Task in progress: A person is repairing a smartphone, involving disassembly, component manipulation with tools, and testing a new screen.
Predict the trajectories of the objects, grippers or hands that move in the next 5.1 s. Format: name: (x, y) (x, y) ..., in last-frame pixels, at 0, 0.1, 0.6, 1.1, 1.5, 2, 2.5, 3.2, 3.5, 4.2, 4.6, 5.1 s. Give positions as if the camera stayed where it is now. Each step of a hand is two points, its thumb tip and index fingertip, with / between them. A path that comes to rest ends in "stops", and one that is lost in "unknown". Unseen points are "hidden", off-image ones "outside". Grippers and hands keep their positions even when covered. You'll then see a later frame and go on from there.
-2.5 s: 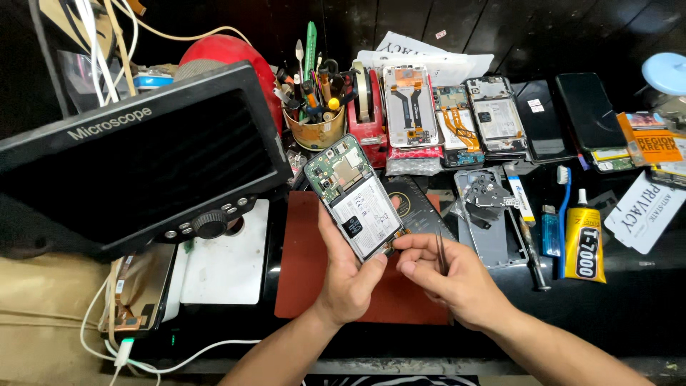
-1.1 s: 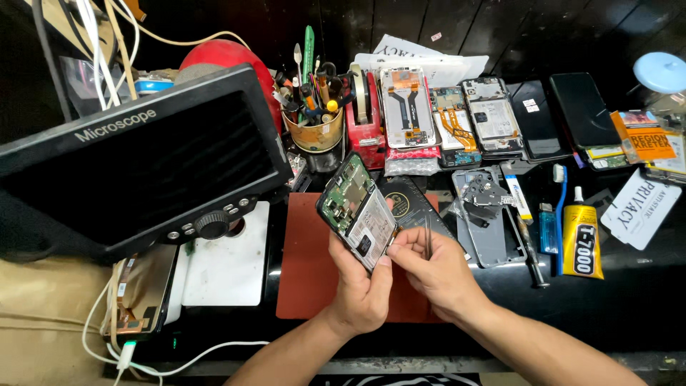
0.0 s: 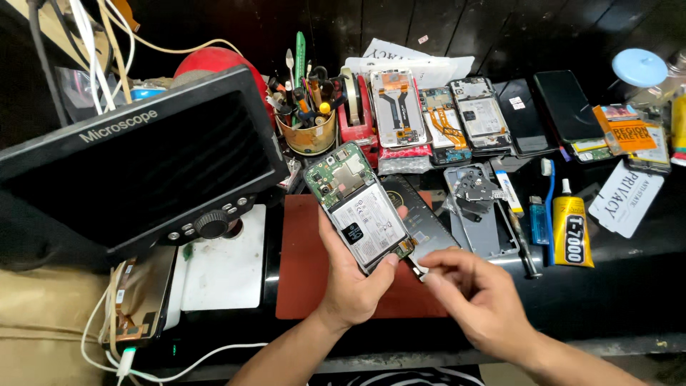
opened smartphone with exposed battery: (357, 207) (367, 204) (386, 206) (365, 203) (355, 202) (358, 202) (359, 203) (359, 204) (358, 205) (359, 206) stops
long pointed metal tweezers: hidden hidden hidden hidden (480, 208) (532, 245) (485, 268) (484, 273) (478, 279) (468, 259) (473, 241) (473, 248)
small green circuit board: (400, 250) (408, 254) (413, 256) (394, 251) (387, 251) (390, 251) (392, 252) (392, 254) (392, 254) (394, 255) (399, 259) (401, 259)
left hand: (390, 254)/(330, 196) (397, 256)/(344, 195) (403, 253)/(360, 191) (383, 248)/(332, 185) (375, 251)/(327, 187) (377, 249)/(328, 186) (378, 251)/(327, 188) (378, 253)/(329, 190) (380, 254)/(328, 192) (380, 255)/(328, 192) (389, 260)/(332, 193) (400, 260)/(322, 195)
right hand: (429, 281)/(418, 266) (464, 321)/(446, 300) unknown

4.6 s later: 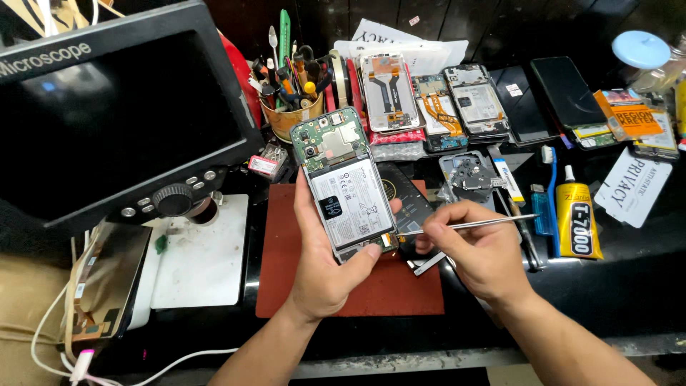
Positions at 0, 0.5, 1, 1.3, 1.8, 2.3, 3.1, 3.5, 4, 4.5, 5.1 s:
opened smartphone with exposed battery: (344, 184) (344, 188) (352, 192) (350, 191) (347, 189) (340, 189) (328, 188) (325, 192) (331, 191) stops
long pointed metal tweezers: (468, 225) (469, 232) (466, 227) (464, 223) (465, 222) (481, 232) (487, 145) (458, 146) (483, 203) (461, 271) (448, 285)
small green circuit board: (386, 243) (388, 245) (390, 252) (383, 250) (384, 248) (411, 263) (429, 174) (410, 182) stops
left hand: (375, 244)/(310, 169) (386, 244)/(299, 172) (379, 239)/(309, 170) (361, 236)/(308, 168) (364, 241)/(302, 171) (352, 238)/(295, 167) (343, 225)/(305, 170) (341, 223)/(301, 174) (346, 227)/(308, 173) (345, 226)/(315, 172) (344, 225)/(316, 174)
right hand: (429, 226)/(432, 229) (429, 232)/(431, 234) (428, 233)/(428, 233) (430, 230)/(430, 232) (439, 229)/(434, 228) (450, 238)/(452, 241) (449, 147)/(458, 156) (423, 154)/(431, 163) (439, 204)/(442, 191) (414, 260)/(418, 248) (408, 263)/(412, 254)

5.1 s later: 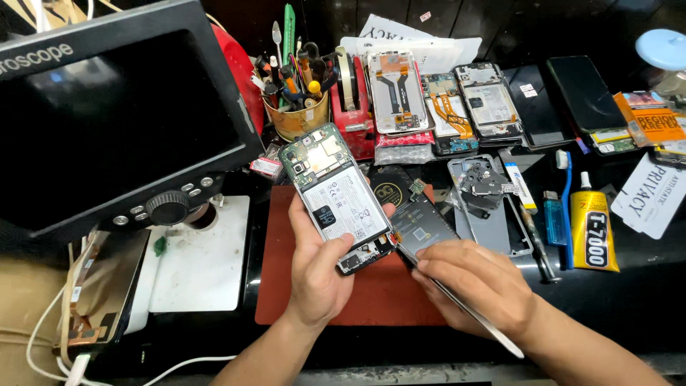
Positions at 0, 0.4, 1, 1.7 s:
long pointed metal tweezers: (460, 302) (452, 315) (466, 307) (470, 292)
right hand: (418, 277)/(422, 267) (422, 291)/(418, 275) (422, 284)/(427, 271) (419, 268)/(429, 263)

